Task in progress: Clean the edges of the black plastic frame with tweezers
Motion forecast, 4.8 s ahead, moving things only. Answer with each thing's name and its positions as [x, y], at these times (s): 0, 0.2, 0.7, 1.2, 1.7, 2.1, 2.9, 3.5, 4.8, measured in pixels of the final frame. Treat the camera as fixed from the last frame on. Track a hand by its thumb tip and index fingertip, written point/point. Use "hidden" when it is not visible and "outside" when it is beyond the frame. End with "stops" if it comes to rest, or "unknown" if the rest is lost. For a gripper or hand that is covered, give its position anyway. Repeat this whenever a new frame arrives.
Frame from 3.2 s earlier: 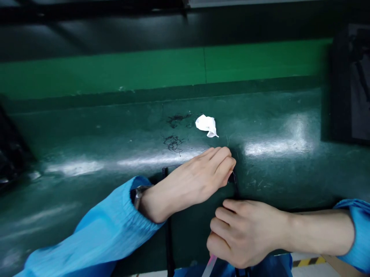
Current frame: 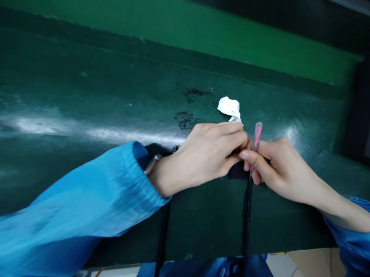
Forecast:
pink-handled tweezers: [255, 149] [281, 130] [268, 144] [261, 143] [270, 142] [260, 138] [273, 147] [264, 141] [205, 256]
left hand: [242, 151]/[236, 154] [244, 154]/[238, 153] [245, 149]/[238, 152] [246, 151]/[237, 152] [243, 150]/[238, 150] [244, 149]/[238, 148] [243, 149]/[238, 151] [245, 148]/[235, 151] [248, 172]/[245, 171]
right hand: [240, 150]/[250, 170] [259, 137]/[258, 159] [252, 147]/[262, 167] [244, 147]/[253, 169] [256, 143]/[257, 164] [246, 138]/[252, 158] [254, 148]/[257, 166] [247, 145]/[253, 163] [207, 238]/[219, 238]

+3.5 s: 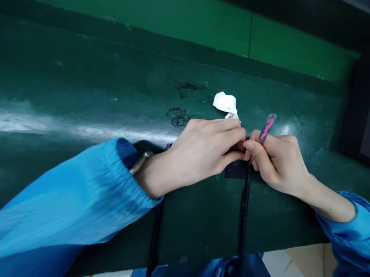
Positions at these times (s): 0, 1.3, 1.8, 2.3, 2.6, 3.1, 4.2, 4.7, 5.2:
pink-handled tweezers: [261, 139] [201, 259] [202, 258] [203, 256] [205, 257] [313, 147] [278, 152] [275, 148] [287, 144]
black plastic frame: [201, 209] [210, 210] [209, 208] [207, 207] [208, 208] [213, 215] [214, 207] [213, 209] [215, 207]
left hand: [242, 146]/[232, 149] [245, 172]/[242, 170] [249, 170]/[233, 175] [242, 170]/[231, 177] [240, 172]/[235, 175] [225, 133]/[215, 131] [244, 152]/[241, 151] [243, 148]/[238, 153] [243, 148]/[238, 149]
right hand: [244, 143]/[251, 162] [203, 239]/[215, 239] [207, 237]/[217, 241] [208, 235]/[217, 240] [207, 239]/[218, 243] [309, 144]/[282, 171] [259, 156]/[263, 170] [255, 149]/[260, 164] [268, 145]/[264, 159]

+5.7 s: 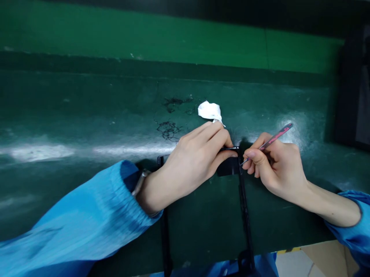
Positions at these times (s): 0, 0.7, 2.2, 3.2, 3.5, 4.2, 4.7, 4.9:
pink-handled tweezers: [267, 145] [255, 158] [261, 142] [263, 142] [262, 142] [260, 209] [203, 253] [202, 257]
black plastic frame: [205, 209] [206, 209] [205, 208] [205, 208] [205, 207] [206, 212] [205, 218] [206, 219]
left hand: [233, 149]/[228, 153] [233, 148]/[227, 151] [234, 150]/[228, 151] [236, 150]/[228, 151] [235, 150]/[228, 152] [236, 155]/[236, 152] [239, 175]/[235, 175] [241, 178]/[236, 178]
right hand: [246, 149]/[252, 162] [240, 157]/[245, 171] [240, 146]/[248, 159] [243, 149]/[249, 160] [242, 149]/[249, 160] [243, 205]/[243, 202] [206, 234]/[215, 234] [203, 237]/[214, 237]

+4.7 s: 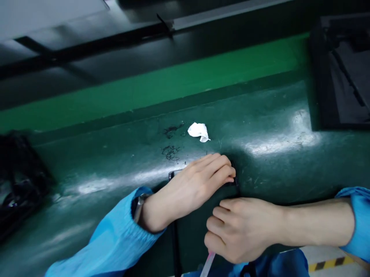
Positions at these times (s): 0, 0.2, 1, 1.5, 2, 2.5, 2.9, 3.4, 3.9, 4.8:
left hand: [230, 178]/[230, 179] [232, 181]/[232, 182] [228, 176]/[231, 177] [226, 176]/[231, 176] [220, 177]/[226, 180] [210, 180]/[224, 181] [209, 176]/[221, 185] [220, 175]/[231, 185] [217, 179]/[231, 186] [215, 179]/[231, 183]

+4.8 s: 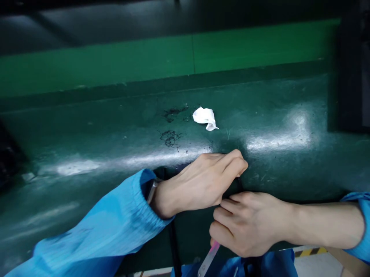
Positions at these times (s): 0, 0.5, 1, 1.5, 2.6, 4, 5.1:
pink-handled tweezers: [215, 245] [215, 245] [215, 245] [216, 245] [215, 246] [261, 136] [258, 162]
black plastic frame: [209, 215] [209, 215] [209, 215] [208, 215] [208, 215] [217, 209] [214, 211]
left hand: [220, 172]/[237, 179] [220, 170]/[236, 178] [217, 170]/[235, 178] [231, 167]/[237, 175] [230, 166]/[230, 168] [229, 151]/[237, 143] [228, 153]/[239, 150]
right hand: [216, 229]/[226, 229] [216, 229]/[226, 229] [216, 229]/[227, 229] [217, 230]/[227, 230] [217, 227]/[227, 230] [240, 145]/[246, 156] [228, 172]/[243, 166]

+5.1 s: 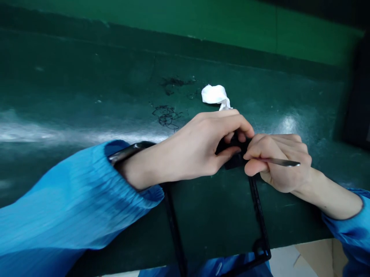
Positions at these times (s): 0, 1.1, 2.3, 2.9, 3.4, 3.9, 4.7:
pink-handled tweezers: [272, 161] [270, 140] [275, 133] [274, 133] [274, 134] [273, 133] [276, 132]
right hand: [241, 168]/[248, 163] [246, 155]/[248, 151] [259, 147]/[251, 152] [258, 148]/[246, 147] [257, 148]/[247, 148] [255, 147]/[246, 148] [256, 144]/[249, 152]

